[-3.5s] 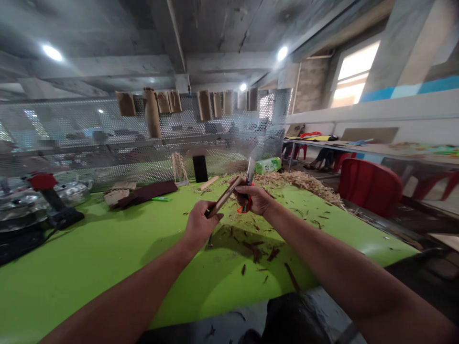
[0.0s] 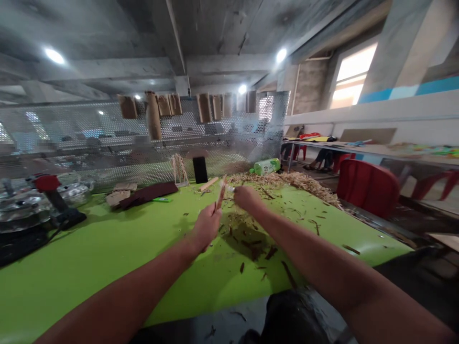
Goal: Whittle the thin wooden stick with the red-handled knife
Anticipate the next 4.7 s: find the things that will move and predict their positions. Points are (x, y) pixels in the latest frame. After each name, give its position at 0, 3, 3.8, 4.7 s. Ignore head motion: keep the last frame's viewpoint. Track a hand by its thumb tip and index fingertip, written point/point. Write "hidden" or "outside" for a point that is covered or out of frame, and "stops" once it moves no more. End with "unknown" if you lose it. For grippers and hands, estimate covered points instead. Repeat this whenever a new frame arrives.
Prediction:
red-handled knife: (235, 190) (267, 182) (231, 197) (235, 190)
right hand: (239, 194)/(239, 196) (270, 184)/(269, 185) (234, 197)/(235, 199) (238, 193)/(237, 193)

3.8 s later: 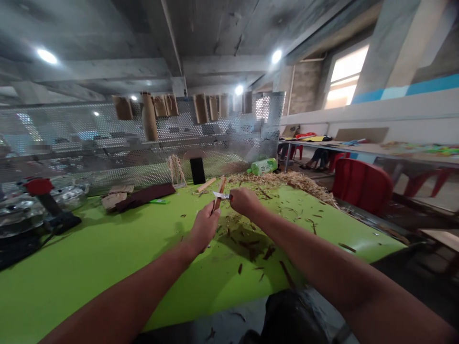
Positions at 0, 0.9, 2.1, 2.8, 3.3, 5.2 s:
thin wooden stick: (218, 200) (214, 201) hidden (213, 201) (216, 201) (229, 208)
red-handled knife: (228, 197) (232, 191) hidden (223, 203) (224, 201) (244, 183)

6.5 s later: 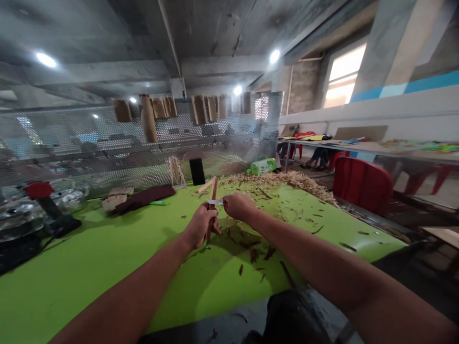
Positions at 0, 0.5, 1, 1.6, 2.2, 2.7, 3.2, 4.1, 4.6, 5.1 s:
thin wooden stick: (212, 204) (216, 200) (230, 207) (212, 204) (223, 207) (215, 206) (215, 205) (214, 207) (212, 205) (223, 205)
red-handled knife: (222, 203) (225, 202) (270, 180) (220, 206) (238, 187) (229, 197) (222, 204) (233, 193) (222, 202) hidden
left hand: (220, 211)/(217, 208) (221, 207)/(221, 207) (234, 222)/(235, 221) (219, 209)/(216, 210) (232, 223)/(231, 218) (223, 213)/(222, 212) (224, 214)/(221, 213) (223, 211)/(220, 211) (220, 209)/(219, 212) (233, 220)/(233, 213)
right hand: (227, 204)/(226, 206) (228, 201)/(229, 203) (267, 185)/(266, 187) (225, 207)/(225, 209) (244, 193)/(244, 195) (229, 199)/(229, 201) (226, 204)/(227, 205) (235, 195)/(234, 196) (226, 205)/(226, 207) unknown

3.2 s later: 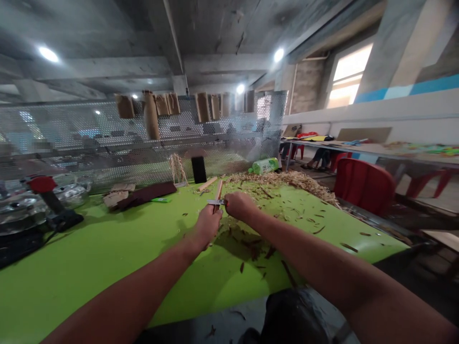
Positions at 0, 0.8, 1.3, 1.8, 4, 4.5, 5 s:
thin wooden stick: (217, 204) (215, 205) (214, 203) (224, 204) (222, 199) (229, 205) (230, 223)
red-handled knife: (223, 203) (235, 191) (223, 201) hidden (247, 183) stops
left hand: (225, 212)/(222, 212) (225, 210)/(221, 209) (221, 208)/(220, 211) (235, 218)/(234, 212) (225, 210)/(227, 206) (222, 208)/(226, 201) (224, 210)/(229, 208)
right hand: (228, 202)/(228, 204) (236, 194)/(235, 195) (227, 203)/(227, 205) unknown

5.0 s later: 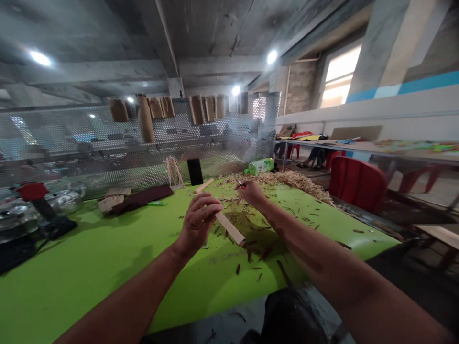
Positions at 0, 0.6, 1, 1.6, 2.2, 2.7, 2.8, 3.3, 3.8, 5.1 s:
thin wooden stick: (226, 225) (209, 208) (210, 202) (205, 200) (210, 203) (225, 210) (214, 209) (211, 204) (225, 209) (215, 211)
red-handled knife: (241, 185) (240, 188) (239, 187) (220, 202) (220, 203) (261, 181) (249, 182) (221, 201) (260, 180) (244, 181)
left hand: (220, 212)/(225, 210) (219, 213)/(222, 206) (217, 209)/(220, 207) (216, 209)/(211, 208) (218, 209)/(216, 210) (231, 221)/(230, 215) (224, 215)/(224, 212) (218, 208)/(216, 215) (231, 220)/(233, 217) (222, 215)/(223, 213)
right hand: (239, 190)/(235, 191) (238, 193)/(234, 194) (238, 193)/(234, 194) (223, 204)/(222, 205) (225, 204)/(226, 206) (258, 187)/(258, 188) (253, 187)/(252, 188) (226, 203)/(225, 205) (257, 186)/(257, 188) (248, 186)/(246, 187)

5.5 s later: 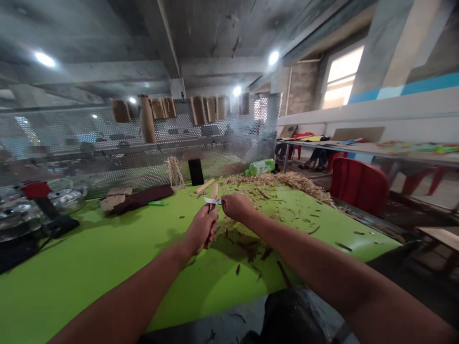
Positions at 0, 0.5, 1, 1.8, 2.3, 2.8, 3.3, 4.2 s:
red-handled knife: (220, 202) (223, 200) (255, 181) (222, 200) (225, 197) (256, 181) (226, 197) (233, 187)
right hand: (225, 202)/(225, 204) (226, 199)/(227, 202) (259, 186)/(258, 188) (226, 201)/(227, 203) (227, 197)/(228, 199) (259, 186)/(258, 186) (228, 199)/(228, 201) (235, 191)/(234, 193)

